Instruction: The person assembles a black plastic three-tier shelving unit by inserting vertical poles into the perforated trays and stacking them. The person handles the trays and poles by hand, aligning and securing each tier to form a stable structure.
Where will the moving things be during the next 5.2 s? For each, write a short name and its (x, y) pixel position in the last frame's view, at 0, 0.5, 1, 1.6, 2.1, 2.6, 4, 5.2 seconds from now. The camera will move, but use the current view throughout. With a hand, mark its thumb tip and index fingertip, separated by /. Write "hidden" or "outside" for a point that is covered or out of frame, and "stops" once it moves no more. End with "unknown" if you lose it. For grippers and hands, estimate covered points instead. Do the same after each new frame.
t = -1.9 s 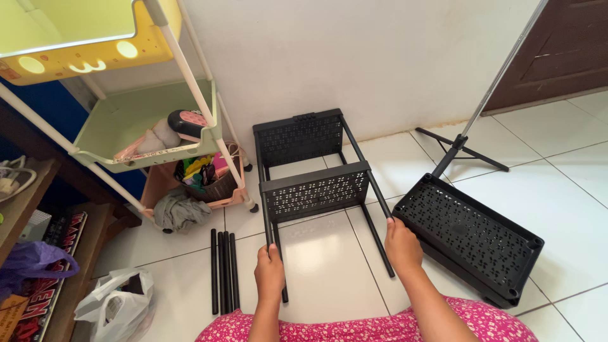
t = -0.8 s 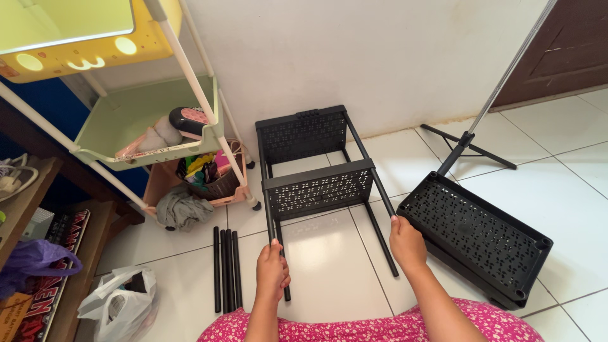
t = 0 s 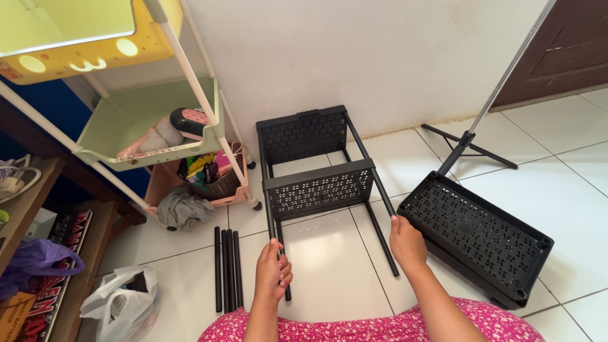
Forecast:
black perforated tray: (475, 231) (475, 231) (475, 231) (473, 237) (475, 232) (474, 230) (475, 233) (355, 289)
left hand: (272, 240)/(281, 248) (274, 240)/(283, 248) (280, 240)/(285, 249) (327, 272)/(333, 262) (344, 284)/(352, 278) (341, 286)/(349, 281) (391, 279)/(358, 233) (322, 307)/(305, 284)
right hand: (394, 217)/(394, 220) (394, 217)/(395, 219) (395, 217)/(396, 219) (443, 247)/(457, 229) (455, 261)/(454, 250) (460, 253)/(458, 243) (560, 283)/(544, 254) outside

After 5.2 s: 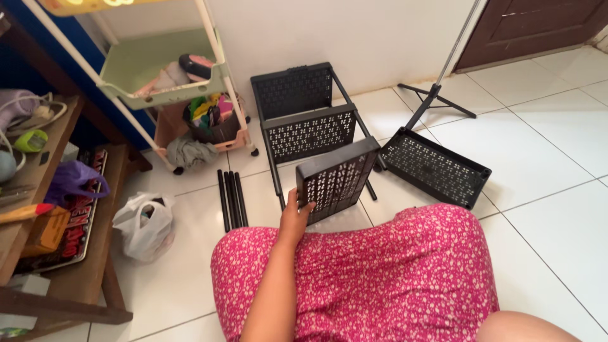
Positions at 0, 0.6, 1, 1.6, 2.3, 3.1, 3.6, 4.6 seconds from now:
black perforated tray: (337, 181) (333, 184) (331, 179) (330, 172) (326, 166) (326, 166) (337, 193) (335, 195)
left hand: (312, 202)/(299, 188) (309, 206)/(296, 191) (309, 203)/(293, 185) (308, 190)/(286, 167) (306, 183)/(289, 173) (338, 169)/(334, 145) (357, 186)/(352, 165) (293, 203)/(289, 182)
right hand: (454, 178)/(469, 137) (459, 172)/(476, 134) (447, 157)/(465, 127) (432, 121)/(449, 105) (373, 146)/(367, 151) (370, 153)/(373, 130) (385, 163)/(384, 162) (381, 183)/(385, 162)

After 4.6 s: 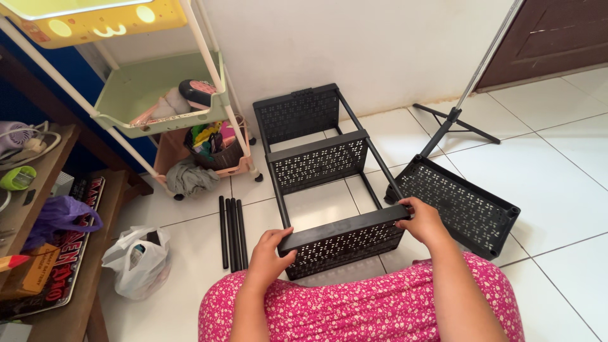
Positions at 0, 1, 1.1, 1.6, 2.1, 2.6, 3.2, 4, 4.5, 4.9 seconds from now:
black perforated tray: (344, 241) (355, 238) (357, 240) (357, 241) (355, 239) (353, 238) stops
right hand: (397, 227)/(402, 202) (408, 222)/(412, 198) (410, 222)/(415, 197) (409, 220)/(414, 198) (408, 221)/(413, 198) (406, 222)/(411, 199) (406, 222)/(412, 198) (405, 221)/(411, 197) (408, 226)/(408, 198) (406, 224)/(406, 201)

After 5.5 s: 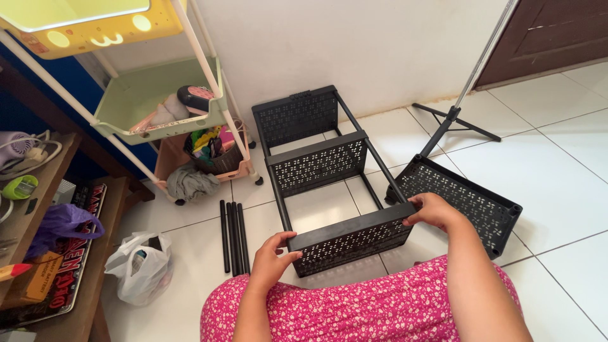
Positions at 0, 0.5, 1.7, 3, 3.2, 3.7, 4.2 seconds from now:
black plastic shelf frame with poles: (317, 161) (317, 161) (317, 161) (319, 158) (320, 154) (311, 144) (336, 141)
black perforated tray: (351, 238) (351, 239) (349, 238) (348, 235) (348, 233) (341, 226) (364, 225)
left hand: (301, 255)/(295, 234) (300, 254)/(295, 234) (298, 253)/(293, 233) (299, 244)/(291, 224) (302, 235)/(296, 213) (346, 205)/(343, 181) (405, 191)/(405, 169)
right hand: (407, 225)/(405, 208) (401, 198)/(403, 207) (404, 227)/(404, 196) (404, 223)/(405, 201) (406, 224)/(407, 202) (397, 236)/(400, 228) (389, 229)/(399, 196)

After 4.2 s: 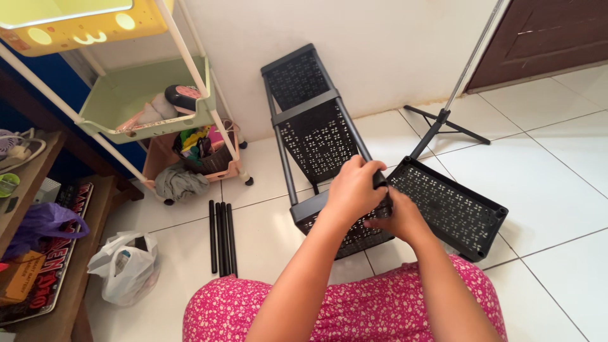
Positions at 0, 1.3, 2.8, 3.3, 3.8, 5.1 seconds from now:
left hand: (383, 191)/(383, 168) (325, 208)/(308, 187) (307, 198)/(308, 188) (310, 196)/(309, 179) (308, 190)/(314, 182) (324, 200)/(316, 179)
right hand: (369, 228)/(380, 195) (393, 177)/(391, 165) (393, 179)/(390, 166) (391, 179)/(390, 166) (391, 178)/(390, 166) (396, 172)/(392, 160)

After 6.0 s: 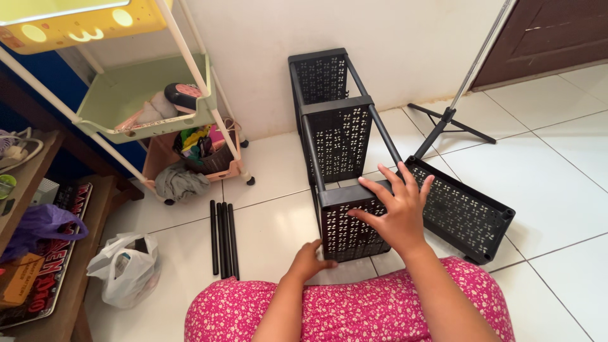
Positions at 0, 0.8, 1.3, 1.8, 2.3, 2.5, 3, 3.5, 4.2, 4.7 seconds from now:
black plastic shelf frame with poles: (335, 139) (352, 131) (361, 130) (363, 129) (345, 136) (340, 142) (328, 150) (332, 154) (313, 159) (311, 160)
black perforated tray: (357, 222) (377, 210) (383, 211) (389, 211) (371, 217) (366, 221) (358, 230) (361, 232) (343, 235) (344, 238)
left hand: (336, 266)/(323, 240) (337, 248)/(335, 239) (331, 231)/(338, 238) (329, 229)/(332, 234) (315, 230)/(312, 229) (309, 232)/(306, 233) (302, 235)/(297, 234) (304, 231)/(302, 230) (282, 224)/(285, 225) (292, 230)/(296, 230)
right hand: (348, 214)/(362, 181) (394, 192)/(416, 168) (437, 165)/(437, 169) (452, 172)/(444, 171) (444, 189)/(433, 189) (437, 194)/(426, 196) (421, 206)/(409, 202) (438, 194)/(414, 196) (413, 191)/(389, 200) (402, 188)/(423, 194)

